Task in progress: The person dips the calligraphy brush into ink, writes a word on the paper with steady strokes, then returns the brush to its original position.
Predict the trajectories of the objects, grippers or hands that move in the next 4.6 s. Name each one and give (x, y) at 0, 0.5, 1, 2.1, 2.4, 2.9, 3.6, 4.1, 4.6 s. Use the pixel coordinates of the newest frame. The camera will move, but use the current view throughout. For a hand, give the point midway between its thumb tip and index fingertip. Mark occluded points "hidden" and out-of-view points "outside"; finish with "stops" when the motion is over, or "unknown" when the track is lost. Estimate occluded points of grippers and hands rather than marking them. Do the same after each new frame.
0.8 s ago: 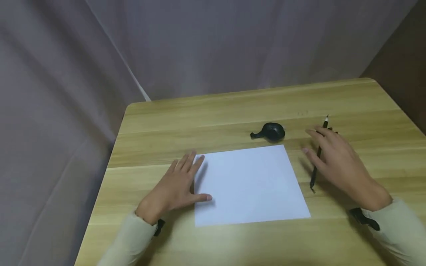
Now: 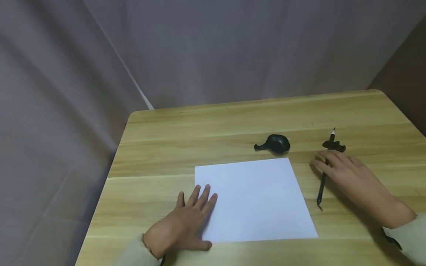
black calligraphy brush: (326, 168) (326, 168) (326, 168) (326, 168) (326, 167) (327, 164) (364, 147) (350, 128) (321, 123)
left hand: (222, 218) (222, 214) (218, 208) unknown
right hand: (329, 166) (339, 165) (340, 165) (339, 161) (339, 162) (341, 156) (342, 137) (324, 128) (308, 130)

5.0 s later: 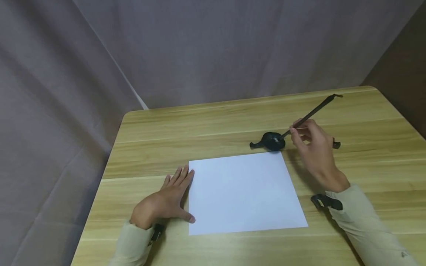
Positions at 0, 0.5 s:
black calligraphy brush: (306, 118) (299, 110)

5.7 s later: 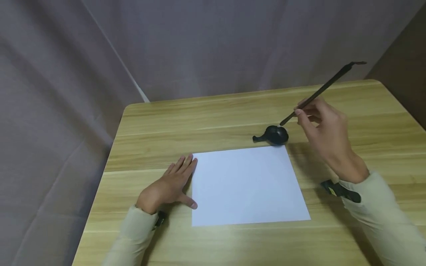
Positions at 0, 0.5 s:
black calligraphy brush: (315, 95) (308, 107)
right hand: (304, 108) (291, 123)

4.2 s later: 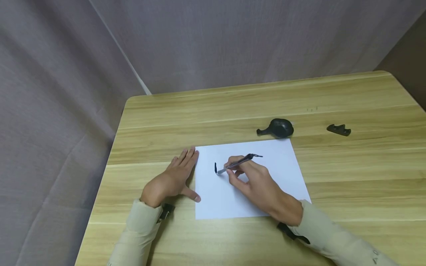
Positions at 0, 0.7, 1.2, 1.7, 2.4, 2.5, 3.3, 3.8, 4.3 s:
black calligraphy brush: (235, 164) (238, 169) (241, 152) (238, 149) (240, 154) (240, 155) (240, 156) (241, 147) (244, 141)
right hand: (234, 167) (235, 171) (237, 157) (236, 154) (239, 159) (239, 161) (241, 162) (242, 153) (244, 146)

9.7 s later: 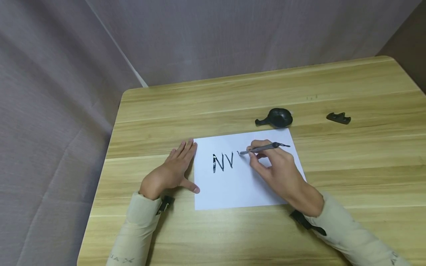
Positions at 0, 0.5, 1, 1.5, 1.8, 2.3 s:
black calligraphy brush: (259, 149) (261, 159) (265, 163) (276, 148) (274, 141) (269, 136)
right hand: (257, 151) (259, 161) (260, 164) (270, 149) (270, 144) (267, 141)

